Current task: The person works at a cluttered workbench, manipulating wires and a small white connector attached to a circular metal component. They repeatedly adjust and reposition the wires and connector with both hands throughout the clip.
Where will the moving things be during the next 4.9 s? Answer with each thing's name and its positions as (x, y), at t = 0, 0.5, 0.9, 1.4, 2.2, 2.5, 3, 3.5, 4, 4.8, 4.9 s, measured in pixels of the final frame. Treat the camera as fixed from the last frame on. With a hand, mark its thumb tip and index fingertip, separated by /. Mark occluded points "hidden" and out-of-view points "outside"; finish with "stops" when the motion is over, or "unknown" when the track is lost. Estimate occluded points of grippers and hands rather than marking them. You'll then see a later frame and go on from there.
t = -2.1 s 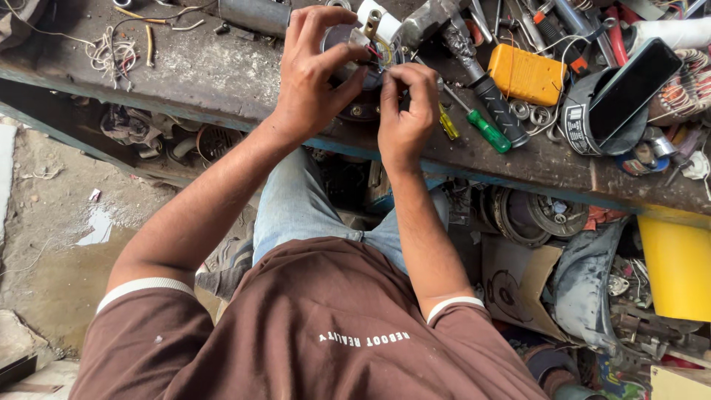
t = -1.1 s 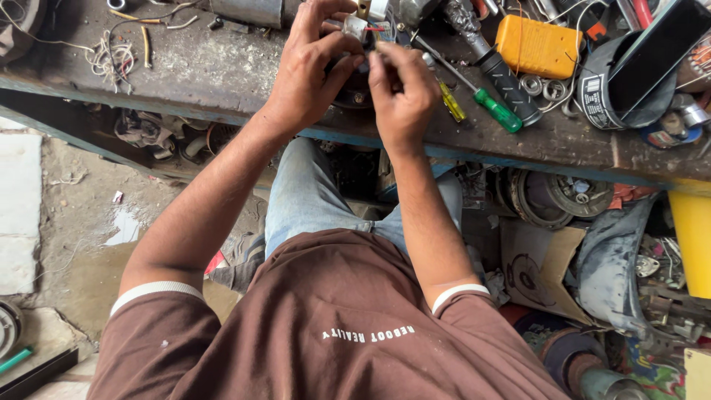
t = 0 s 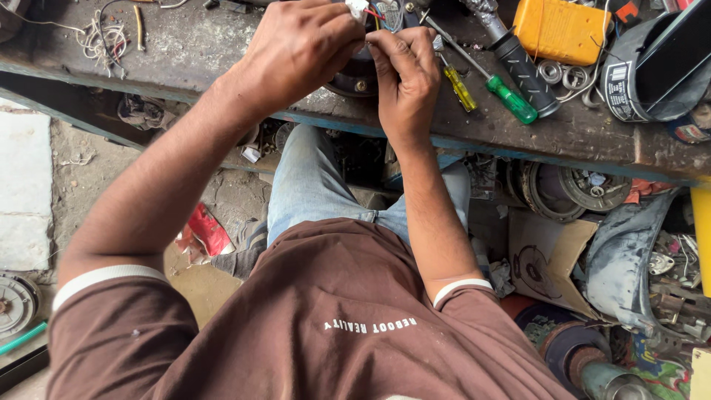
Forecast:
left hand: (355, 46)/(342, 41) (354, 58)/(350, 48) (344, 26)/(333, 22) (347, 31)/(337, 10) (353, 28)/(344, 11) (355, 28)/(344, 10) stops
right hand: (369, 47)/(371, 34) (368, 49)/(371, 37) (372, 43)/(377, 35) (366, 33)/(374, 25) (365, 31)/(369, 26) (366, 31)/(369, 24) (367, 29)/(369, 23) (368, 35)/(376, 18) (368, 36)/(367, 20) (368, 28)/(370, 20) (367, 29)/(372, 21)

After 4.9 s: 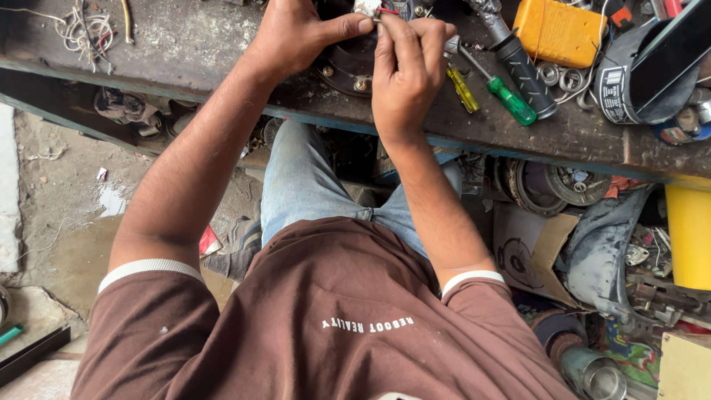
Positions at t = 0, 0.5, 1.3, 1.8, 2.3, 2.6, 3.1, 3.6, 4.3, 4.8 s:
left hand: (367, 24)/(353, 2) (362, 21)/(351, 7) (365, 28)/outside (367, 30)/outside (364, 29)/outside (365, 29)/outside (367, 33)/outside (380, 26)/outside (375, 46)/(354, 25) (371, 55)/(366, 40)
right hand: (377, 25)/(383, 16) (377, 24)/(383, 17) (387, 31)/(398, 25) (405, 41)/(407, 35) (382, 30)/(389, 22) (387, 28)/(393, 21) (407, 41)/(413, 25) (395, 45)/(391, 36) (388, 33)/(390, 25) (381, 43)/(380, 30)

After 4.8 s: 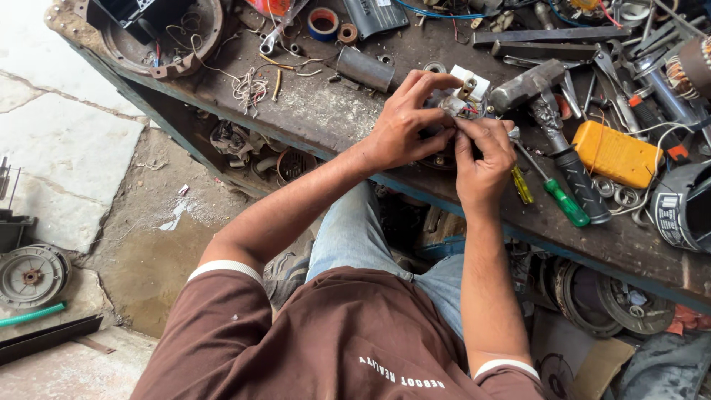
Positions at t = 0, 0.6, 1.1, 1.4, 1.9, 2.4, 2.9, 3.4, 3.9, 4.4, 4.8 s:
left hand: (447, 137)/(446, 126) (441, 134)/(451, 126) (453, 130)/(448, 123) (450, 134)/(447, 128) (444, 130)/(438, 122) (437, 108)/(438, 81) (439, 112)/(441, 98) (439, 105)/(440, 93) (437, 106)/(436, 94) (438, 108)/(435, 94) (440, 116)/(431, 93)
right hand: (458, 130)/(459, 121) (457, 132)/(459, 127) (462, 129)/(468, 122) (470, 129)/(481, 127) (454, 130)/(460, 123) (456, 122)/(462, 120) (452, 116)/(459, 116) (454, 116)/(460, 112) (453, 114)/(465, 125) (452, 115)/(459, 127) (454, 117)/(462, 121)

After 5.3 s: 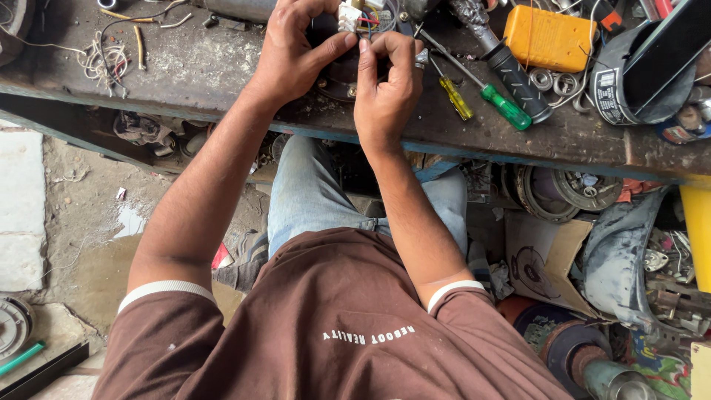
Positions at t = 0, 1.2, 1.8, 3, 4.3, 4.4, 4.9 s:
left hand: (350, 38)/(337, 11) (356, 44)/(343, 13) (354, 44)/(341, 12) (359, 47)/(347, 19) (359, 41)/(349, 18) stops
right hand: (363, 42)/(371, 50) (369, 43)/(381, 44) (371, 47)/(383, 38) (376, 52)/(389, 41) (369, 36)/(377, 41) stops

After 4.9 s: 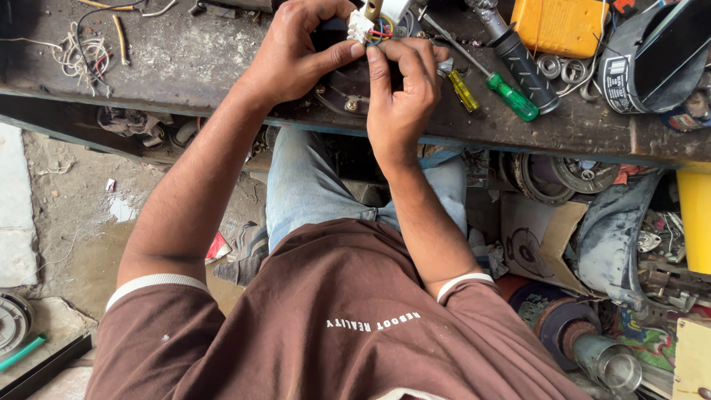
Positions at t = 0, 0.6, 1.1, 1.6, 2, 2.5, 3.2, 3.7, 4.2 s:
right hand: (369, 49)/(376, 52) (369, 49)/(378, 47) (374, 57)/(385, 49) (372, 65)/(375, 50) (369, 63)/(371, 51) (372, 67)/(375, 54) stops

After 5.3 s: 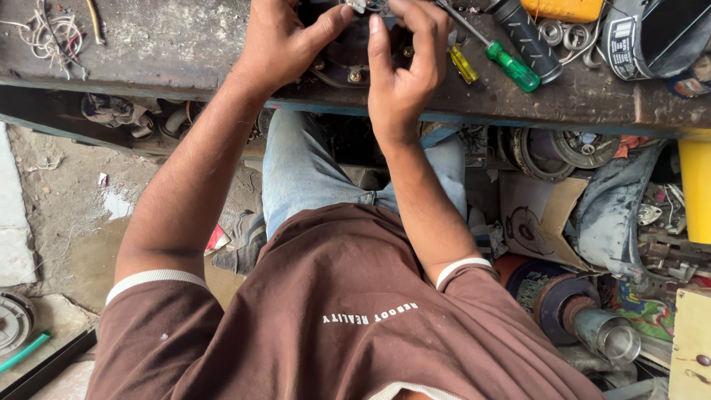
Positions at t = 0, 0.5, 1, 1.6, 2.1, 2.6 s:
right hand: (375, 23)/(388, 12) (377, 6)/(385, 15) (380, 9)/(386, 21) (379, 9)/(387, 22) (382, 4)/(391, 3) (368, 18)/(379, 7)

